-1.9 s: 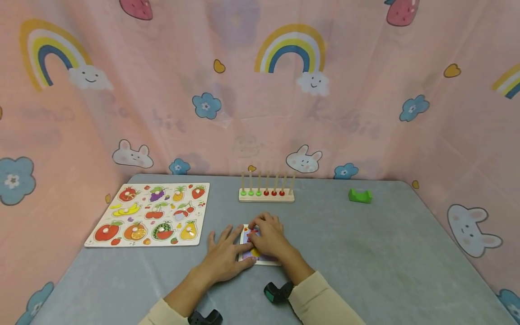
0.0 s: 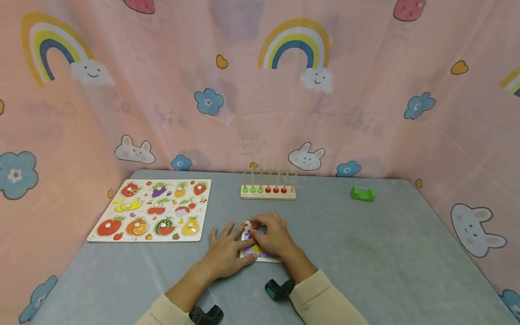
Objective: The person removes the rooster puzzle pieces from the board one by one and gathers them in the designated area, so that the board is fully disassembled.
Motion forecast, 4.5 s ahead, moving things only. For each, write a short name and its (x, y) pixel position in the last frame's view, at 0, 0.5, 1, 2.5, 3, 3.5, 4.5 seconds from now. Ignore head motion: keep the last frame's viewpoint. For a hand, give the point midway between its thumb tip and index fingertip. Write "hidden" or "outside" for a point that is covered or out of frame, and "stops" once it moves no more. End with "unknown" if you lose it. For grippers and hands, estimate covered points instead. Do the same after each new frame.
rooster head puzzle piece: (250, 227) (251, 224) (262, 220) (315, 216) (320, 222) (320, 229) (321, 231)
right hand: (258, 226) (260, 223) (269, 219) (322, 213) (327, 219) (328, 226) (327, 216)

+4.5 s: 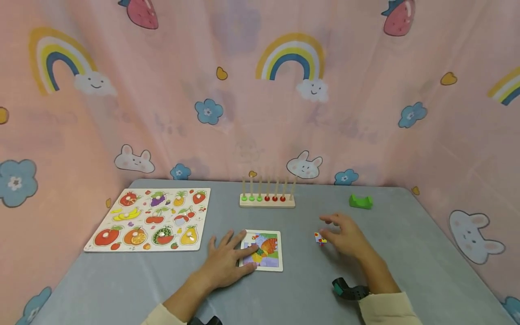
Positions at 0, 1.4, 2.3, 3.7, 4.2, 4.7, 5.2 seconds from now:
light blue puzzle piece: (261, 237) (260, 237) (261, 237) (286, 220) (314, 217) (336, 218) (343, 223)
right hand: (326, 223) (267, 233) (269, 235) (294, 220) (322, 217) (343, 217) (350, 222)

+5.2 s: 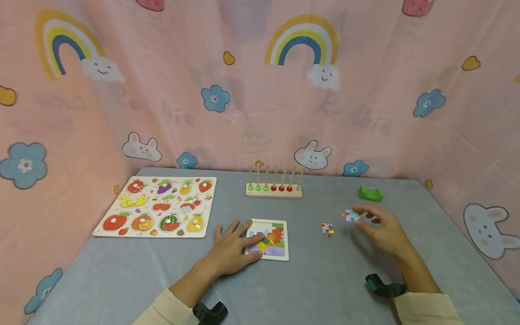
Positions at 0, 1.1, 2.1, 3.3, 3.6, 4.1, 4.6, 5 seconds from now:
light blue puzzle piece: (351, 216) (349, 227) stops
right hand: (358, 215) (356, 226) (344, 197) (285, 212) (284, 222) (283, 227) stops

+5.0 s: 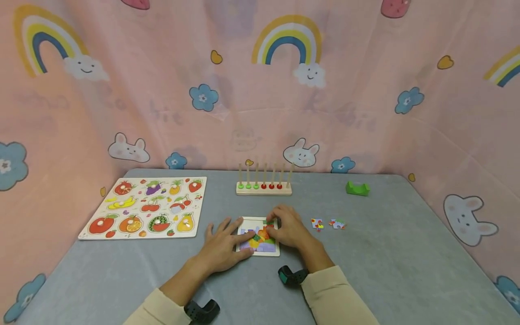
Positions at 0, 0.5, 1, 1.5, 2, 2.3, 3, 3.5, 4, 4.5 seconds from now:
orange and green rooster tail puzzle piece: (269, 227) (269, 226) (269, 225) (270, 227) (269, 220) (278, 216) (306, 211) (329, 212) (345, 216) (354, 220)
right hand: (274, 225) (273, 226) (273, 224) (276, 224) (277, 218) (288, 214) (314, 210) (336, 211) (352, 214) (361, 217)

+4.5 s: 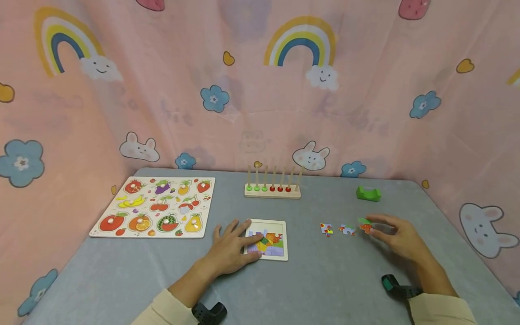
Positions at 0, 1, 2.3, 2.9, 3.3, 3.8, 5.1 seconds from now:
right hand: (373, 223) (376, 224) (354, 211) (301, 210) (279, 211) (266, 220) (268, 234)

